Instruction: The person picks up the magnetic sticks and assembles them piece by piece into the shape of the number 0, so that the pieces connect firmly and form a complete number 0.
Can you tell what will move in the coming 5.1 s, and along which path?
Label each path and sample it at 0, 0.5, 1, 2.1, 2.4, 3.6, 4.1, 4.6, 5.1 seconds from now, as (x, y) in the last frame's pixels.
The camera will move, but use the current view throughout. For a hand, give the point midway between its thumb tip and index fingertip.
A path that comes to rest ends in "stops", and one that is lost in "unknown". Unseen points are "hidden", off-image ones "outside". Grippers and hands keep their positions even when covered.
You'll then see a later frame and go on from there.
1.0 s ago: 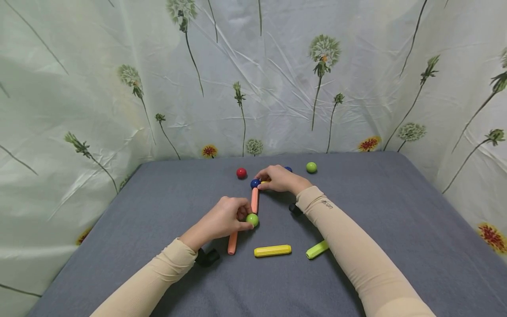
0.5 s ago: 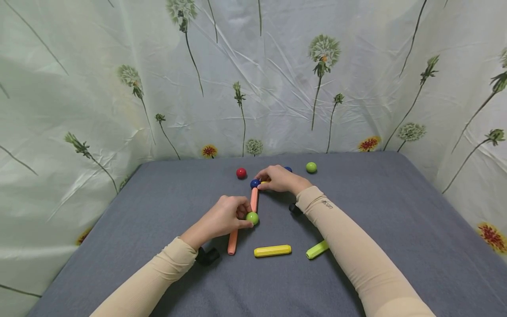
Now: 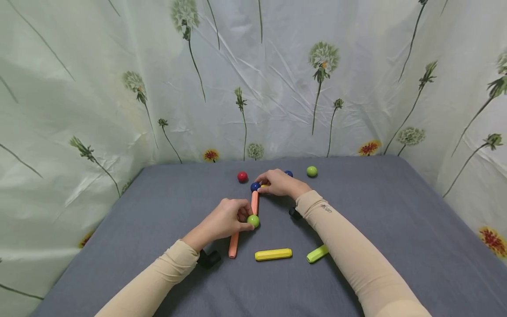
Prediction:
left hand: (250, 225) (250, 224) (249, 222) (247, 220) (241, 220) (236, 233) (234, 240) (234, 240) (238, 237)
right hand: (253, 188) (260, 182) (274, 177) (269, 181) (263, 189) (247, 217) stops

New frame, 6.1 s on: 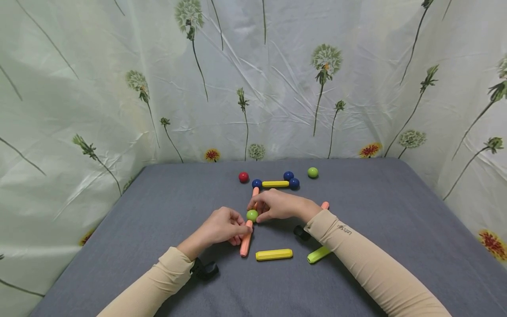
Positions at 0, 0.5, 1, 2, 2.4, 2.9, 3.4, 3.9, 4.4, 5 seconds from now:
yellow magnetic stick: (274, 254) (274, 254) (274, 254) (274, 254) (274, 254) (273, 255) (281, 257) (291, 257) stops
left hand: (245, 234) (246, 233) (247, 232) (250, 215) (252, 215) stops
right hand: (250, 218) (250, 218) (250, 218) (270, 199) (273, 229) (273, 260) (282, 260) (291, 258) (289, 231) (285, 179)

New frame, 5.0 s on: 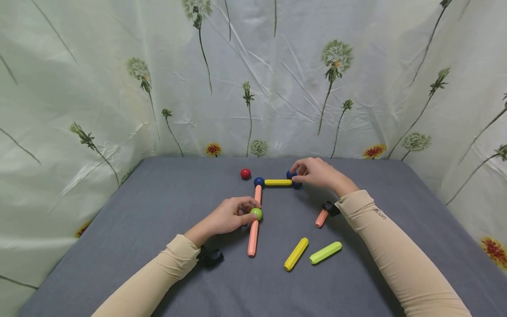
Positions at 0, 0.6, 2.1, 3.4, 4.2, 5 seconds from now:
blue magnetic ball: (291, 174) (290, 174) (289, 175) (270, 239) (260, 260) (256, 258)
right hand: (290, 178) (288, 173) (285, 175) (266, 242) (256, 264) (254, 260)

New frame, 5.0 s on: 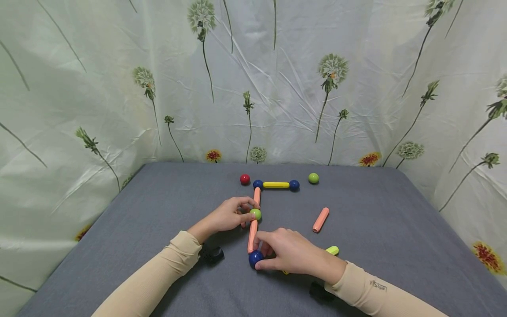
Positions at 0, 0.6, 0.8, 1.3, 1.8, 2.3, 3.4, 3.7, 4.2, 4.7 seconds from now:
left hand: (256, 214) (255, 216) (254, 218) (255, 222) (254, 222) (255, 221) (255, 220) (254, 219) (256, 229) (257, 243)
right hand: (253, 262) (252, 261) (252, 261) (251, 261) (252, 262) (252, 263) (251, 263) (253, 261) (269, 241) (290, 237)

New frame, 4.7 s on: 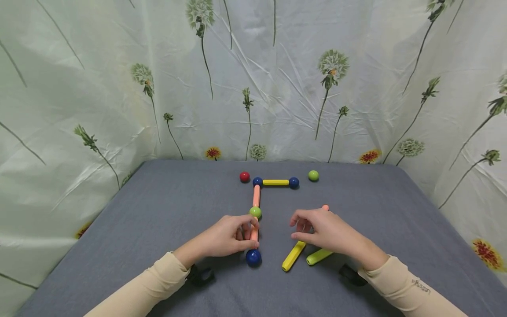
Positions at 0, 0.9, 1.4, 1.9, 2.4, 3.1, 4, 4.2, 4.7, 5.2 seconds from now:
salmon magnetic stick: (254, 233) (254, 233) (255, 229) (255, 223) (255, 219) stops
blue magnetic ball: (253, 257) (253, 257) (253, 252) (254, 246) (254, 241) stops
salmon magnetic stick: (325, 209) (321, 217) (320, 218) (317, 216) (309, 218) (286, 230) (278, 240) stops
left hand: (257, 240) (257, 259) (256, 254) (258, 248) stops
right hand: (290, 235) (323, 213) (321, 214) (323, 218) (315, 223) (294, 235) (286, 244) (285, 244) (289, 246) (291, 244)

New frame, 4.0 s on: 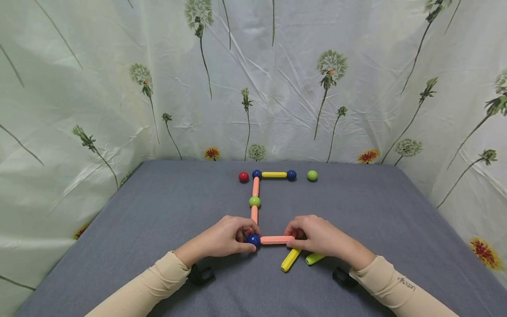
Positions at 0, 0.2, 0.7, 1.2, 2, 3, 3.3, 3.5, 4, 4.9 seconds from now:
green magnetic ball: (312, 175) (312, 175) (312, 175) (312, 175) (312, 175) (312, 175) (312, 175) (313, 178) (313, 185) (306, 208)
right hand: (285, 244) (285, 244) (288, 246) (290, 244) (312, 201) (311, 177) (311, 177) (311, 180) (311, 188) (302, 212)

